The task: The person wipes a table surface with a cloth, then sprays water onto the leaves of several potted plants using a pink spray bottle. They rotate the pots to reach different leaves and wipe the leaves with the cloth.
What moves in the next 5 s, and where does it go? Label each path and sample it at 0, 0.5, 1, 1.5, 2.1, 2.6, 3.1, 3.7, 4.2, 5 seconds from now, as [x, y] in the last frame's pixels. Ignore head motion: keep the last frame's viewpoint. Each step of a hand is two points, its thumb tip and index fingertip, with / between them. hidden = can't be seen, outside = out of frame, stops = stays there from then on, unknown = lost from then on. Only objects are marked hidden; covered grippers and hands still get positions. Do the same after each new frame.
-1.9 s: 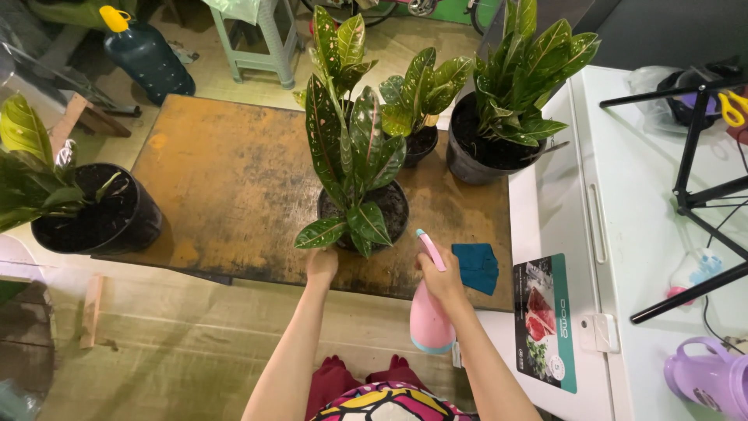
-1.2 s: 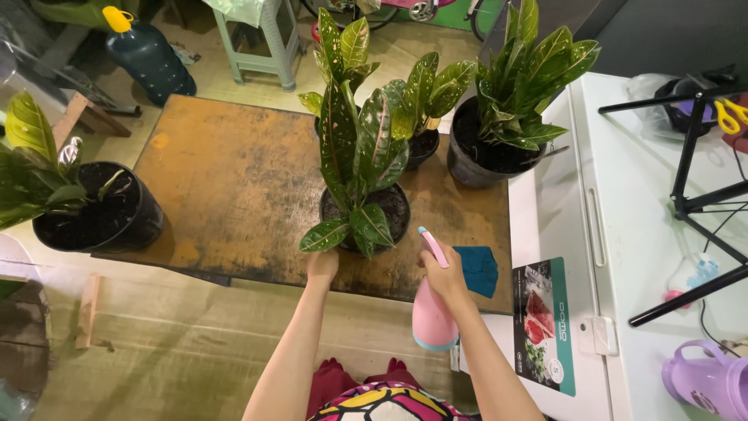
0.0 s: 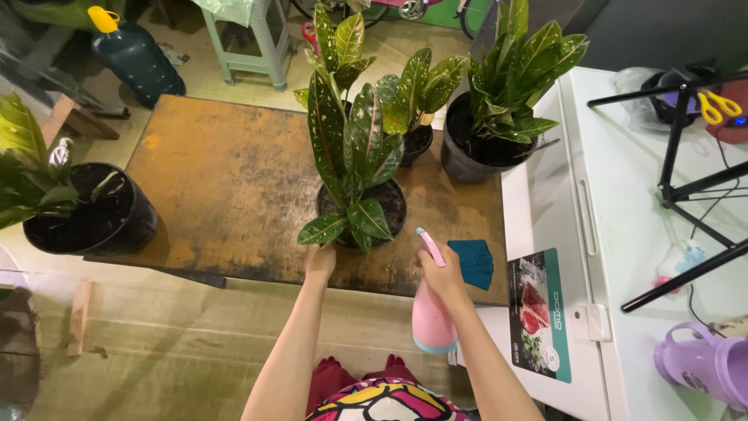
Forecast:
pink spray bottle: [432, 304] [433, 303] [431, 304] [431, 303] [429, 305] [428, 305] [433, 309] [426, 316] [420, 317] [420, 326]
left hand: [329, 241]/[328, 247] [329, 240]/[326, 247] [332, 240]/[327, 244] [329, 235]/[328, 242] [343, 249]/[338, 245] [355, 251]/[341, 244] [366, 213]/[371, 221] [343, 192]/[356, 179] stops
right hand: [418, 255]/[412, 261] [416, 255]/[413, 257] [414, 254]/[412, 262] [412, 253]/[413, 259] [412, 255]/[413, 263] [412, 256]/[408, 266] [410, 266]/[406, 276] [401, 271]/[399, 280] [396, 270]/[394, 276] [393, 277]/[391, 285]

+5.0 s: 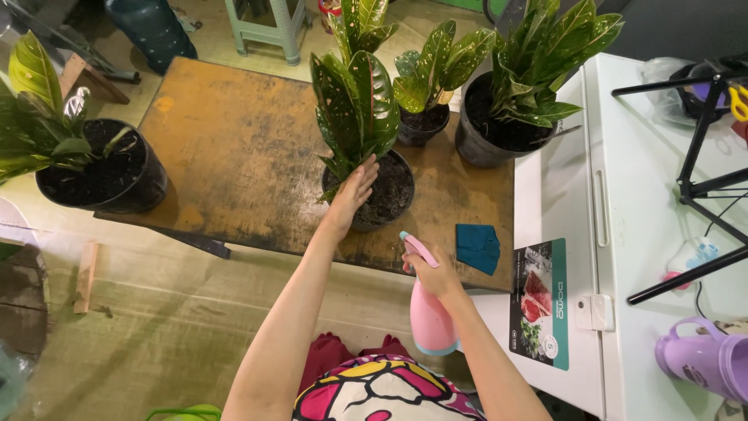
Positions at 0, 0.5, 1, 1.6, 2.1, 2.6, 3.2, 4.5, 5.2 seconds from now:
pink spray bottle: [430, 305] [429, 302] [429, 299] [432, 294] [435, 293] [434, 296] [430, 300] [436, 270] [452, 267]
left hand: [363, 168]/[374, 155] [367, 169]/[378, 155] [370, 171]/[379, 155] [368, 171]/[376, 155] [370, 172]/[378, 157] [370, 172]/[378, 156] [390, 190]/[395, 185] [346, 219]/[350, 219] [443, 202]/[440, 181]
right hand: [405, 256]/[403, 264] [407, 252]/[405, 261] [416, 249]/[411, 252] [424, 247]/[416, 254] [426, 245]/[418, 252] [424, 246]/[417, 257] [421, 249]/[413, 250] [439, 238]/[432, 230] [455, 234]/[450, 223]

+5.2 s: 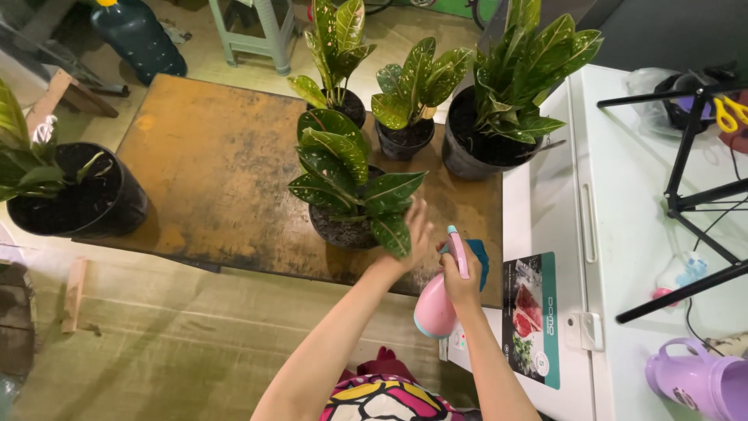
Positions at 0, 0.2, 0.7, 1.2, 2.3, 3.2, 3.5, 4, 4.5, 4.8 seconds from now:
left hand: [430, 223]/[426, 201] [409, 213]/[403, 199] [391, 210]/[376, 182] [389, 212]/[373, 181] [387, 210]/[370, 181] [393, 208]/[376, 178] stops
right hand: [441, 259]/[436, 248] [433, 255]/[426, 245] [413, 250]/[415, 250] [420, 249]/[417, 250] [417, 254]/[414, 261] [427, 254]/[422, 253] [429, 257]/[425, 260] stops

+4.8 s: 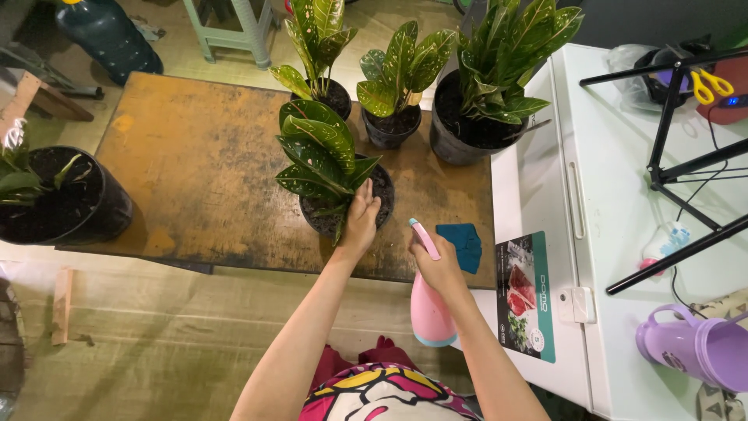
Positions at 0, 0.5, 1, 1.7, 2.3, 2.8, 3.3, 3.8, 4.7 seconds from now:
pink spray bottle: [431, 297] [434, 309] [431, 288] [393, 306] [373, 315] [355, 313] [355, 306] [356, 310] [368, 315]
left hand: [378, 201]/[363, 173] [379, 201]/[363, 174] [386, 270]/[390, 276] [318, 230]/[300, 209] [286, 184]/[292, 172] [297, 153]/[319, 154] [299, 151]/[325, 154] [290, 150]/[321, 152] [289, 149]/[312, 153]
right hand: [412, 249]/[411, 253] [411, 257]/[408, 266] [427, 246]/[423, 242] [369, 267]/[369, 262] [351, 275]/[352, 276] [344, 269]/[342, 268] [342, 266]/[340, 266] [337, 269]/[336, 269] [339, 274]/[340, 277]

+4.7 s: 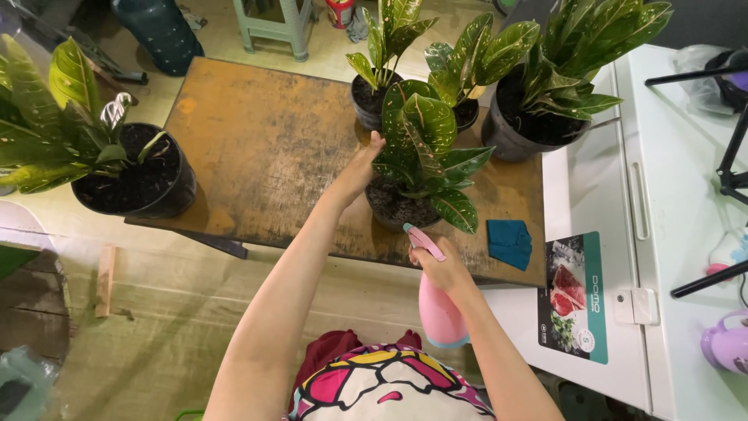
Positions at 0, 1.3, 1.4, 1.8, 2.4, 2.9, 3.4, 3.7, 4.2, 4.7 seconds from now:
dark speckled-leaf plant in black pot: [414, 170] [414, 170] [414, 170] [414, 170] [414, 170] [414, 170] [414, 170] [414, 170] [396, 172] [396, 170]
left hand: [378, 129]/[386, 138] [376, 131]/[386, 138] [374, 131]/[387, 137] [352, 150]/[359, 152] [353, 208]/[353, 198] [350, 214]/[348, 201] [353, 214]/[348, 199] [362, 215]/[350, 199] [359, 211]/[350, 193] [359, 207]/[350, 189]
right hand: [411, 257]/[411, 260] [413, 256]/[415, 258] [415, 258]/[416, 261] [414, 260]/[415, 263] [416, 260]/[423, 262] [412, 260]/[422, 261] [410, 259]/[422, 262] [414, 257]/[425, 262] [418, 258]/[436, 271] [413, 254]/[430, 269]

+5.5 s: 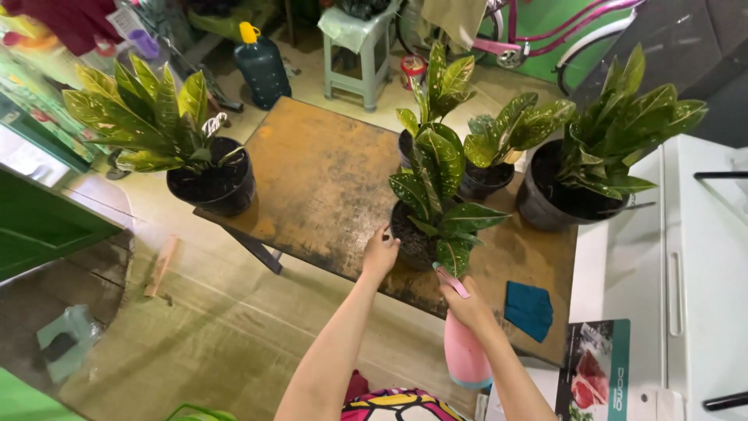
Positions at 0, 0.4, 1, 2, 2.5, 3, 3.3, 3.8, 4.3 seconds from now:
pink spray bottle: [464, 337] [467, 338] [470, 341] [448, 350] [415, 340] [317, 320] [233, 289] [170, 243] [150, 204]
left hand: [398, 242]/[388, 225] [399, 247]/[385, 226] [398, 251]/[392, 232] [389, 270]/[390, 257] [351, 293]/[357, 280] [278, 277]/[281, 264] [206, 252]/[211, 246] [144, 223]/[152, 211] [156, 160]/[165, 157]
right hand: [446, 288]/[455, 302] [442, 292]/[451, 300] [450, 291]/[456, 300] [441, 297]/[443, 309] [414, 308]/[412, 287] [313, 290]/[311, 269] [231, 261]/[230, 242] [169, 215]/[168, 207] [156, 181]/[155, 170]

